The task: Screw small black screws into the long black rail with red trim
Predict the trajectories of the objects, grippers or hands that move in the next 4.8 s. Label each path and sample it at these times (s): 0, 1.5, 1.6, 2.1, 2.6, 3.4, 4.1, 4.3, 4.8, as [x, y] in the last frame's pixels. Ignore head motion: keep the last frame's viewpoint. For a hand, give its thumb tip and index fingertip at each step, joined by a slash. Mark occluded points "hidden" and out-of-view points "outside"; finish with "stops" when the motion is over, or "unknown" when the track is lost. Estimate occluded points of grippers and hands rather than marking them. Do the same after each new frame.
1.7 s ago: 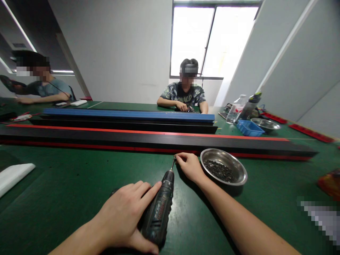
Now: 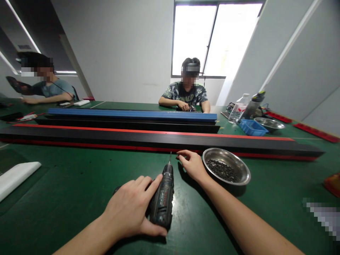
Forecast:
black cordless drill: [162, 199] [162, 201] [161, 201] [162, 201] [161, 203] [163, 211] stops
small black screw: hidden hidden hidden hidden [198, 149] [178, 157] stops
left hand: [164, 237]/[161, 177] [163, 238]/[161, 179] [163, 239]/[162, 179] [162, 238]/[161, 180] [162, 248]/[162, 183] outside/[165, 187] outside/[166, 188] stops
right hand: [179, 156]/[176, 154] [207, 151]/[213, 161] [211, 156]/[217, 164] [215, 171]/[220, 171] [198, 150]/[199, 153] [178, 152]/[177, 159] stops

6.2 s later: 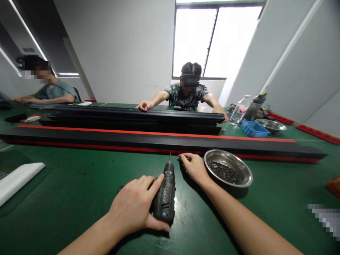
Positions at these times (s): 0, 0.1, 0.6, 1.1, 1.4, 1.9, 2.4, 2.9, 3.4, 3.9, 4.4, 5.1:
black cordless drill: [165, 196] [164, 196] [165, 195] [164, 195] [164, 201] [165, 204] [166, 207] stops
small black screw: hidden hidden hidden hidden hidden hidden [202, 152] [180, 158] stops
left hand: [168, 234]/[163, 177] [168, 234]/[163, 177] [169, 231]/[163, 176] [167, 227]/[163, 177] [166, 235]/[163, 182] [168, 243]/[163, 183] [168, 254]/[164, 186] outside/[165, 189] [171, 248]/[170, 189] [141, 209]/[141, 225] [152, 202]/[152, 202] [142, 191]/[147, 172]
right hand: [181, 155]/[177, 158] [181, 155]/[177, 158] [175, 158]/[172, 160] [207, 147]/[213, 158] [222, 176]/[224, 176] [216, 166]/[221, 168] [203, 153]/[201, 155] [183, 150]/[178, 158] [181, 151]/[176, 157] [180, 153]/[176, 158] stops

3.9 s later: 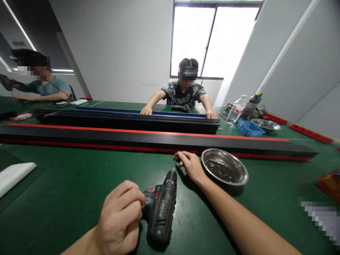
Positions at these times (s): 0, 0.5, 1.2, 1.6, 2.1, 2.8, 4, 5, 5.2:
black cordless drill: [162, 209] [162, 209] [162, 209] [162, 209] [162, 209] [162, 209] [161, 195] stops
small black screw: [176, 157] [176, 156] [176, 157] [176, 157] [176, 157] [176, 156] [168, 152] stops
left hand: [138, 209]/[138, 225] [149, 201]/[149, 202] [139, 191]/[144, 172] [139, 193]/[145, 172] [136, 196]/[149, 186] [134, 193]/[149, 189] [165, 225]/[162, 172] [145, 202]/[152, 183] [146, 201]/[152, 183]

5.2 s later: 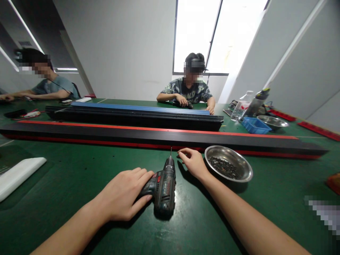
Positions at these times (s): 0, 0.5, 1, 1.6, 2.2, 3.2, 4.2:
black cordless drill: [164, 189] [164, 189] [164, 189] [165, 191] [169, 200] [169, 204] [171, 207]
small black screw: hidden hidden hidden hidden hidden [192, 144] [180, 154]
left hand: [150, 195]/[155, 179] [150, 194]/[154, 178] [150, 195]/[154, 182] [151, 198]/[156, 181] [152, 207]/[158, 188] [151, 212]/[158, 193] [153, 213]/[158, 193]
right hand: [180, 153]/[177, 155] [180, 153]/[177, 155] [180, 153]/[177, 155] [179, 151]/[178, 155] [211, 165]/[216, 164] [193, 144]/[191, 146] [182, 153]/[180, 153]

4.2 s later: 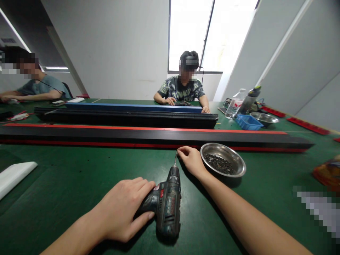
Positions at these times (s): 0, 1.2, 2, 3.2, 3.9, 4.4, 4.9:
black cordless drill: [168, 205] [168, 204] [168, 204] [168, 205] [168, 203] [165, 189] [165, 188]
small black screw: [176, 152] [176, 154] [176, 153] [175, 153] [175, 153] [167, 147] [168, 147]
left hand: [151, 212]/[156, 192] [150, 213]/[156, 192] [151, 213]/[156, 190] [150, 214]/[155, 192] [150, 211]/[155, 191] [151, 197]/[153, 180] [150, 196]/[153, 180]

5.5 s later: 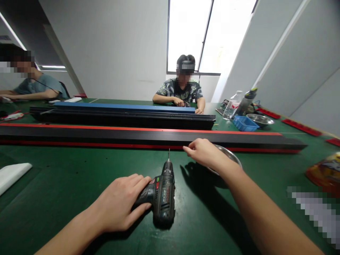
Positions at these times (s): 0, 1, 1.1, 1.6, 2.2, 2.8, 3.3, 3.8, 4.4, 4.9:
black cordless drill: [163, 196] [163, 196] [163, 196] [162, 199] [163, 199] [164, 204] [167, 209] [169, 208] stops
left hand: [147, 204]/[152, 185] [147, 203]/[152, 185] [147, 204]/[153, 185] [146, 207]/[153, 187] [147, 208]/[153, 188] [147, 212]/[150, 195] [148, 220]/[154, 197] [152, 219]/[156, 198] stops
right hand: [183, 148]/[190, 157] [214, 159]/[212, 160] [210, 155]/[208, 156] [174, 147]/[171, 149] [176, 150]/[173, 151] [176, 150]/[173, 153] [176, 150]/[173, 153] [175, 146]/[171, 152] [177, 145]/[171, 151] [178, 143]/[172, 153]

